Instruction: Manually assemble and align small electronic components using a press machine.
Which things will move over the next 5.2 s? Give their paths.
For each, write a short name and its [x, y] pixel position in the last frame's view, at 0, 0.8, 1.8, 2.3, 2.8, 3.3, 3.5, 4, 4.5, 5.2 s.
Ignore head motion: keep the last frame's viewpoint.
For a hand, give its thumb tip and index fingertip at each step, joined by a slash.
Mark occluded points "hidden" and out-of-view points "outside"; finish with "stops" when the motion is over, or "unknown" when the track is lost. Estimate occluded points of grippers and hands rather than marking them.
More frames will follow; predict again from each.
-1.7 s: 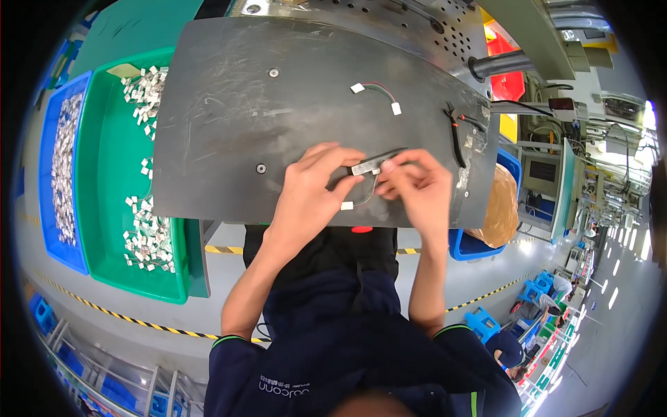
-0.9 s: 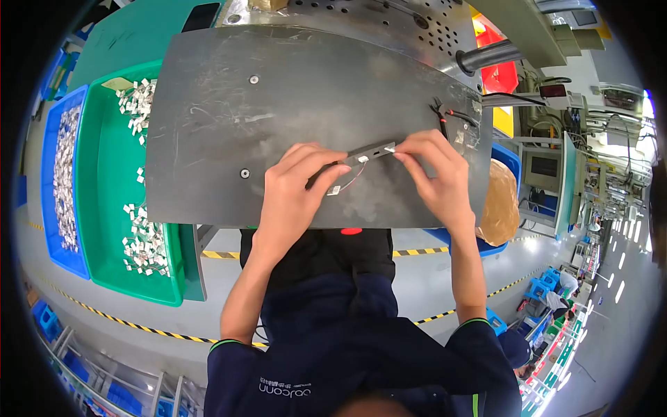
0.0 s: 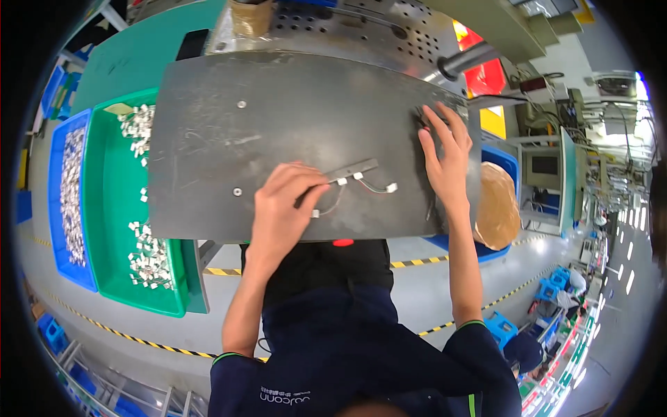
slim metal bar: [350, 171] [343, 136] [351, 86] [348, 88] [352, 86] [354, 88] [350, 87] [351, 83] stops
short wire with white connectors: [335, 204] hidden [338, 98] [338, 98] [328, 97] [334, 96] [340, 95] [325, 97] [321, 92] [321, 92]
short wire with white connectors: [373, 190] hidden [360, 99] [359, 99] [367, 101] [372, 98] [367, 96] [373, 97] stops
grooved metal mold base: hidden hidden hidden hidden hidden hidden hidden hidden [364, 54] [338, 160]
metal mold top block: hidden hidden hidden hidden hidden hidden hidden outside [383, 64] [385, 170]
black and orange cutting pliers: [425, 123] [443, 120] stops
left hand: [324, 185]/[322, 177] [340, 137]/[339, 129] [336, 101]/[337, 94] [335, 103]/[335, 99] [317, 100]/[318, 95] [340, 103]/[339, 88] [339, 99]/[339, 88] [327, 70]/[327, 65] [292, 106]/[295, 86] [322, 181]/[329, 145]
right hand: [424, 133]/[429, 113] [359, 144]/[356, 133] [360, 108]/[365, 100] [361, 106]/[363, 100] [376, 110]/[380, 103] [361, 106]/[360, 82] [360, 103]/[358, 82] outside [361, 88]/[392, 57] [373, 191]/[395, 148]

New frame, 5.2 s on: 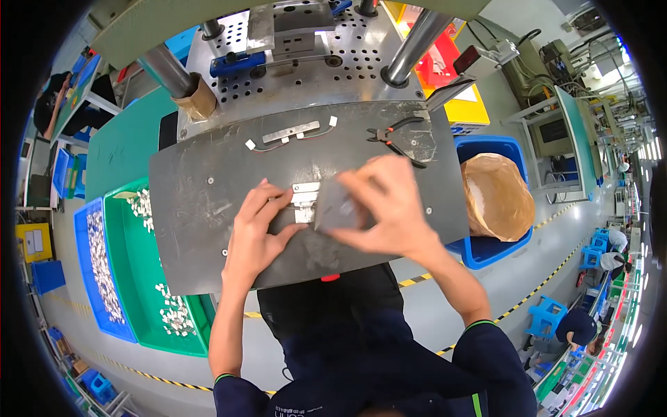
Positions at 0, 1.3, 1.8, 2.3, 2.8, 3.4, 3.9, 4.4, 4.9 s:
slim metal bar: [291, 131] [291, 131] [291, 131] [291, 131] [293, 131] [299, 174] stops
short wire with white connectors: [268, 149] [268, 149] [268, 149] [268, 149] [282, 144] [279, 184] [265, 193] [268, 188] hidden
short wire with white connectors: [320, 133] [320, 133] [320, 133] [320, 133] [315, 135] [328, 173] [339, 171] [333, 170] hidden
slim metal bar: hidden [297, 156] [301, 171] [316, 223] stops
short wire with white connectors: hidden [274, 166] [256, 181] [294, 236] [283, 237] stops
short wire with white connectors: hidden [314, 153] [343, 161] [330, 226] [339, 218] stops
grooved metal mold base: [304, 203] [297, 179] stops
metal mold top block: [339, 205] [411, 138] stops
left hand: [297, 226]/[291, 193] [261, 165]/[264, 149] [254, 171]/[266, 166] [287, 233]/[289, 222] [273, 145]/[278, 133] [289, 188]/[292, 173] [280, 191]/[295, 171] [290, 180]/[293, 171] [288, 180]/[291, 172]
right hand: [339, 226]/[341, 183] [324, 146]/[316, 132] [336, 147]/[322, 153] [343, 221]/[332, 215] [323, 133]/[315, 123] [327, 183]/[315, 170] [328, 182]/[311, 166] [314, 176]/[308, 165] [312, 178]/[307, 169]

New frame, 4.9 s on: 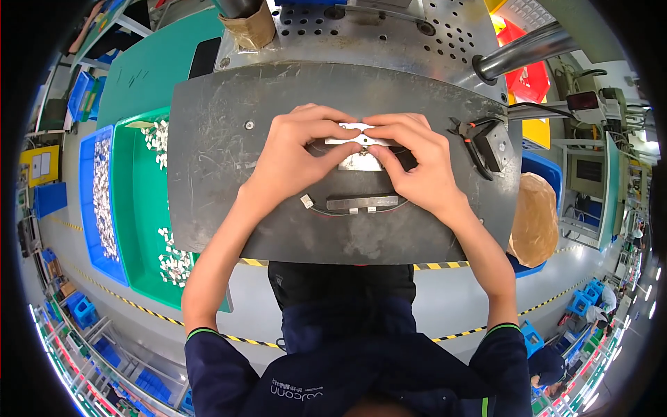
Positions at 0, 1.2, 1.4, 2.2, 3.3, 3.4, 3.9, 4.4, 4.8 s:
metal mold top block: [494, 146] [494, 146] [494, 146] [495, 128] [507, 152] [507, 150] [504, 159] [505, 160] [500, 157]
black and orange cutting pliers: [470, 134] [470, 134] [470, 134] [470, 134] [503, 174] [505, 170] [498, 167] [550, 199] [533, 210]
left hand: [346, 144]/[352, 136] [336, 149]/[352, 127] [338, 146]/[354, 127] [352, 137]/[351, 127] [475, 156]/[494, 124] [475, 156]/[489, 125] [473, 162]/[483, 132] [473, 164]/[485, 132] [467, 161]/[479, 127]
right hand: [374, 149]/[372, 138] [392, 152]/[374, 129] [391, 149]/[372, 129] [457, 133]/[469, 123] [495, 188]/[501, 192] [498, 184]/[503, 188] [490, 181]/[496, 186] [538, 210]/[525, 221] [525, 243]/[525, 246]

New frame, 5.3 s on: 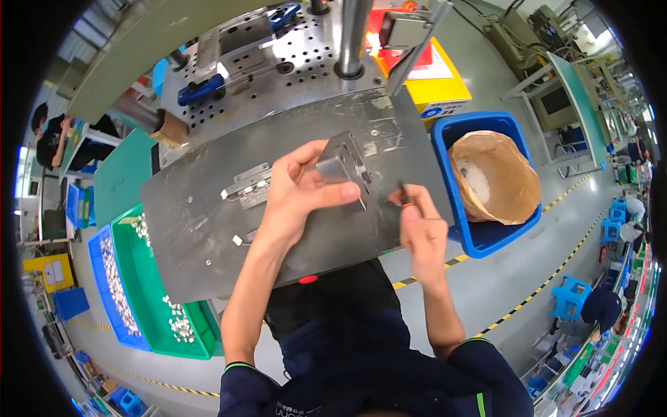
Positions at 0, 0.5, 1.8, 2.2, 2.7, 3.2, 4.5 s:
grooved metal mold base: [254, 189] [254, 189] [254, 189] [254, 189] [265, 196] [261, 50] hidden
metal mold top block: [344, 170] [284, 256] [264, 240] [241, 187] [252, 184] [243, 42] [243, 49]
black and orange cutting pliers: [404, 198] [454, 162] [354, 142] stops
left hand: [359, 192]/[352, 147] [312, 259]/[283, 233] [286, 262]/[264, 210] [271, 209]/[258, 169] [272, 210]/[260, 171] [257, 56]/[247, 36] [269, 166]/[274, 159]
right hand: [404, 209]/[396, 238] [448, 173]/[448, 193] [318, 260]/[291, 240] [296, 205]/[274, 187] [302, 205]/[284, 168] [267, 46]/[277, 23] [247, 46]/[257, 40]

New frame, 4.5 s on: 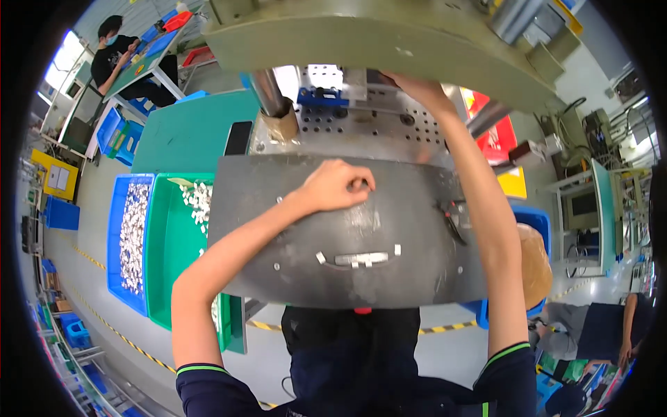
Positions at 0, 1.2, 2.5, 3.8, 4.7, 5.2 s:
slim metal bar: [362, 259] [362, 259] [362, 259] [369, 253] [367, 247] [366, 246]
short wire with white connectors: [336, 268] [336, 268] [355, 308] [358, 280] [365, 271] [365, 269]
short wire with white connectors: [388, 263] [388, 263] [388, 263] [396, 251] [393, 245] [397, 244]
left hand: [362, 194]/[367, 189] [294, 315]/[294, 317] [345, 281]/[345, 271] [355, 265]/[349, 254] [352, 258]/[349, 248] [351, 257]/[348, 248]
right hand: [378, 72]/[384, 69] [435, 308]/[437, 315] [359, 298]/[357, 289] [414, 243]/[412, 235] [384, 247]/[382, 243] [382, 248]/[381, 243]

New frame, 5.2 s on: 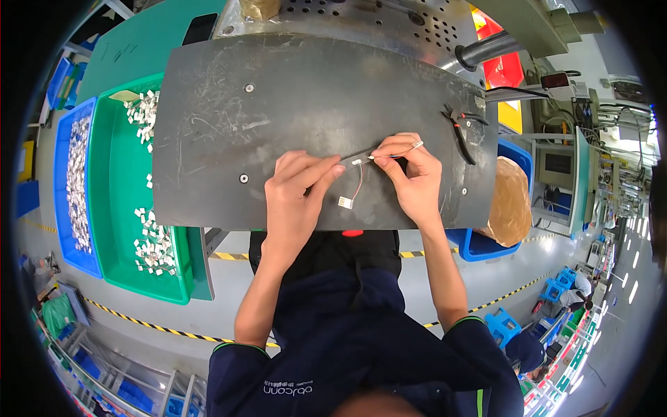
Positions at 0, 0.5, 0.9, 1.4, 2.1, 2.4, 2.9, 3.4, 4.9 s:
slim metal bar: [359, 154] [360, 155] [364, 165] [365, 164] [350, 79] [368, 76] [365, 75] stops
short wire with white connectors: [361, 182] [345, 188] [333, 195] [323, 192] [313, 117] [341, 88] [342, 87] [342, 84] [345, 79]
short wire with white connectors: [398, 153] [386, 149] [383, 185] [376, 140] [365, 86] [371, 84] stops
left hand: [337, 170]/[334, 157] [332, 171]/[328, 161] [334, 177]/[334, 164] [341, 172]/[342, 163] [352, 90]/[349, 72] [346, 88]/[342, 75] [349, 90]/[341, 86] [346, 87]/[345, 81] [346, 84]/[346, 77]
right hand: [374, 159]/[373, 152] [369, 169]/[386, 136] [453, 124]/[467, 99] [356, 176]/[352, 160] [363, 93]/[364, 74] [372, 94]/[380, 87] [373, 90]/[378, 85] stops

